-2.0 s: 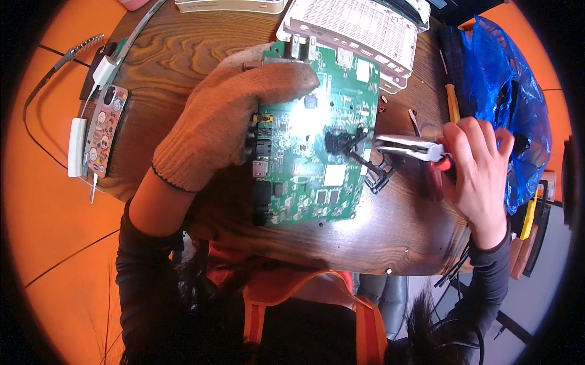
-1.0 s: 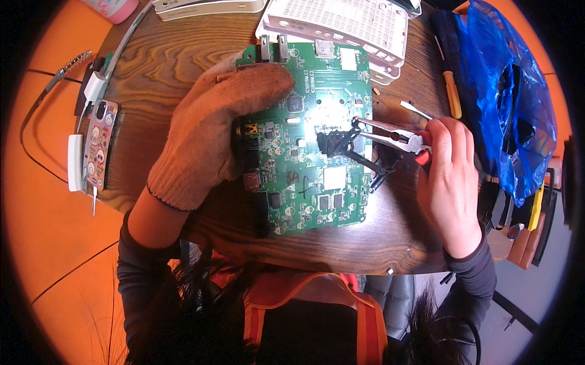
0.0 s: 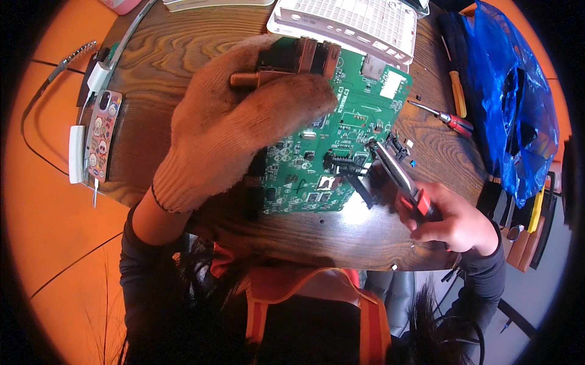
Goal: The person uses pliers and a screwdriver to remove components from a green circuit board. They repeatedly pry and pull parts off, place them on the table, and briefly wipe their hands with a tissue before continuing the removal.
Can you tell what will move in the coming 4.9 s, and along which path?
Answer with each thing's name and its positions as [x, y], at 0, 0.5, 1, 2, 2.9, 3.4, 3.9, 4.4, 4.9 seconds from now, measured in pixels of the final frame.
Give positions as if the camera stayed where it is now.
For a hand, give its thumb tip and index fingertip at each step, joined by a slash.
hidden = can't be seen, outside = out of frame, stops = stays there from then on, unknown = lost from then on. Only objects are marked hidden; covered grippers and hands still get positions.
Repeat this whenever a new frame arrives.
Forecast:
green circuit board: [324, 130] [326, 135] [314, 135] [301, 138] [294, 121] [297, 137] [258, 89] [283, 94] [261, 90]
red and black needle-nose pliers: [410, 191] [435, 176] [433, 165] [392, 154] [387, 158] [380, 136] [354, 98] [382, 106] [402, 198]
left hand: [273, 84]/[273, 44] [281, 83]/[290, 46] [267, 60]/[282, 50] [274, 59]/[276, 61] [241, 86]/[271, 44] [261, 74]/[278, 58] [168, 65]/[178, 36] [212, 28]/[225, 26] [229, 34]/[224, 20]
right hand: [419, 233]/[410, 211] [439, 230]/[409, 190] [443, 194]/[437, 149] [415, 168]/[408, 131] [403, 187]/[406, 157] [402, 146]/[398, 120] [382, 141]/[386, 114] [422, 142]/[419, 91] [409, 215]/[419, 178]

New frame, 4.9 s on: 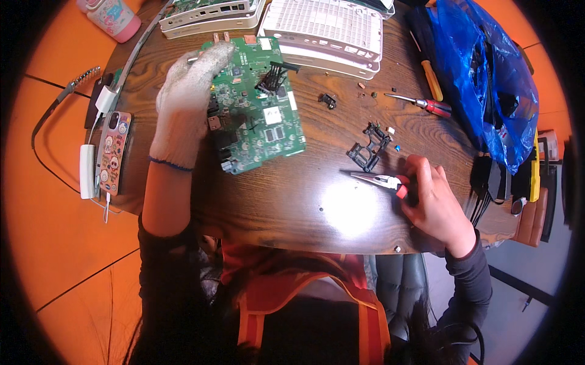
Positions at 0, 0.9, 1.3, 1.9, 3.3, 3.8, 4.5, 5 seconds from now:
green circuit board: [254, 103] [240, 110] stops
red and black needle-nose pliers: [394, 183] hidden hidden hidden hidden hidden [387, 163] [387, 163]
left hand: [222, 56]/[216, 44] [383, 238]/[410, 174] [402, 236]/[446, 205] [392, 236]/[430, 190] [401, 228]/[416, 183] [398, 224]/[413, 186] [396, 221]/[409, 181] [392, 241]/[413, 194]
right hand: [404, 199]/[406, 162] [409, 235]/[394, 215] [403, 235]/[389, 221] [395, 240]/[386, 215] [389, 239]/[387, 201] [388, 245]/[381, 210] [379, 247]/[378, 204] [385, 250]/[376, 221]

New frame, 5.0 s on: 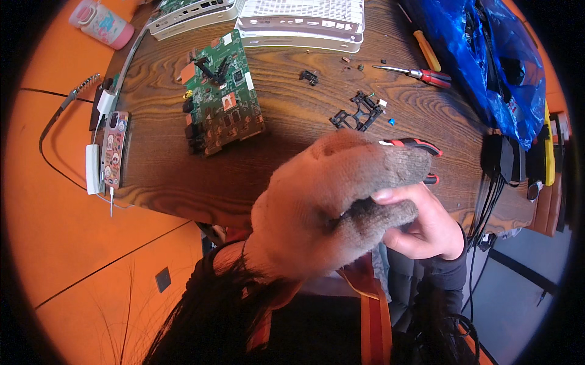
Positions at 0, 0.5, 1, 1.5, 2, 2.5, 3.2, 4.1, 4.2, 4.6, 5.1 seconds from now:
white tissue roll: [93, 169] [93, 169] [93, 169] [93, 169] [93, 169] [93, 169] [136, 184] [122, 172] [117, 151] [146, 151] [146, 151]
white tissue sheet: hidden hidden hidden hidden hidden hidden hidden [278, 307] [304, 267] [290, 220] [315, 182]
left hand: [380, 222]/[399, 164] [376, 226]/[400, 170] [386, 219]/[408, 162] [396, 191]/[388, 138] [376, 226]/[396, 154] [147, 155]/[145, 138] [152, 197]/[158, 134] [154, 160]/[135, 154] [142, 146]/[117, 146] [272, 213]/[258, 172] [267, 203]/[263, 186]
right hand: [377, 234]/[353, 196] [382, 238]/[356, 210] [376, 237]/[362, 209] [386, 216]/[373, 174] [416, 148]/[436, 98] [475, 111]/[503, 101] [311, 207]/[327, 90] [348, 229]/[323, 242] [371, 231]/[336, 230] [317, 214]/[302, 197] [331, 204]/[288, 164]

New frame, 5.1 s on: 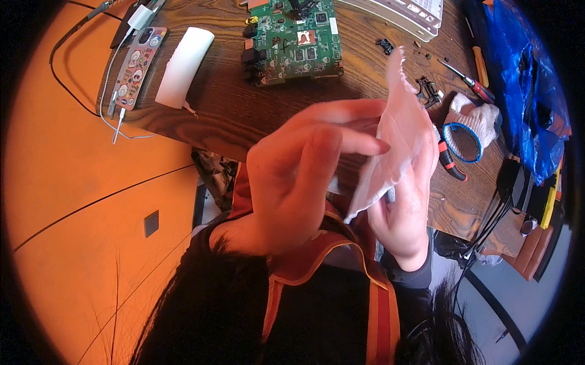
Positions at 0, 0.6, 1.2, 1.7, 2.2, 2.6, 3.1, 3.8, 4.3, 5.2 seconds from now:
white tissue sheet: [395, 141] [389, 142] [378, 146] [375, 128] [345, 105] [339, 122] [197, 70] [110, 58] [126, 49] [169, 40]
left hand: [359, 146]/[359, 127] [372, 150]/[356, 137] [364, 150]/[352, 127] [339, 127]/[364, 125] [301, 135]/[333, 103] [279, 109]/[309, 103] [252, 84]/[271, 132] [98, 51]/[110, 49] [136, 48]/[124, 48] [416, 262]/[434, 218]
right hand: [380, 170]/[366, 117] [344, 198]/[331, 163] [346, 202]/[335, 146] [352, 196]/[381, 113] [352, 189]/[392, 112] [351, 167]/[338, 111] [297, 155]/[307, 110] [386, 198]/[384, 180] [394, 224]/[389, 218] [387, 247]/[416, 222]

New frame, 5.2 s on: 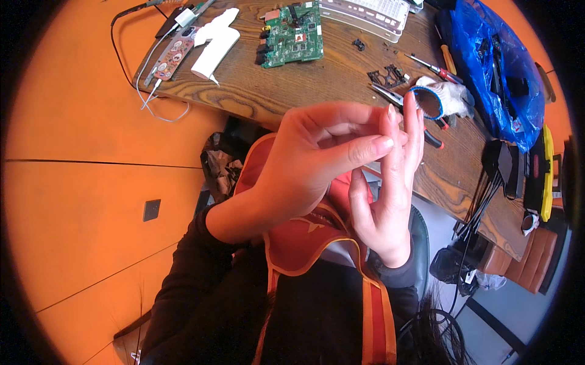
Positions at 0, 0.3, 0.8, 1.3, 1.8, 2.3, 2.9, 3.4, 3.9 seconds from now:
white tissue sheet: [216, 26] [216, 26] [216, 26] [216, 26] [225, 24] [399, 100] [399, 127] [381, 133] [385, 138]
left hand: [380, 147]/[386, 115] [377, 157]/[385, 132] [376, 168]/[386, 142] [363, 141]/[368, 101] [220, 26]/[211, 31] [381, 103]/[378, 99] [389, 114]/[386, 110] [380, 130]/[368, 107] [374, 134]/[382, 106]
right hand: [363, 174]/[365, 107] [363, 176]/[365, 117] [359, 179]/[362, 125] [360, 176]/[387, 119] [372, 153]/[387, 102] [355, 144]/[373, 92] [342, 148]/[363, 111] [330, 180]/[326, 152] [356, 154]/[364, 134]

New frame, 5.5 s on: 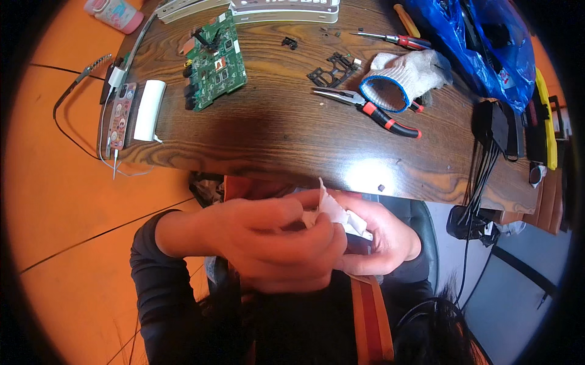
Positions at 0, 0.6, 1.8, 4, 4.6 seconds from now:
white tissue sheet: [336, 213] [343, 204] [447, 204] [555, 253] [445, 156]
left hand: [312, 232]/[319, 239] [307, 229]/[314, 230] [374, 179]/[383, 169] [216, 139]/[220, 104] [185, 143]/[183, 105]
right hand: [337, 262]/[301, 200] [325, 264]/[300, 189] [436, 216]/[433, 198] unknown

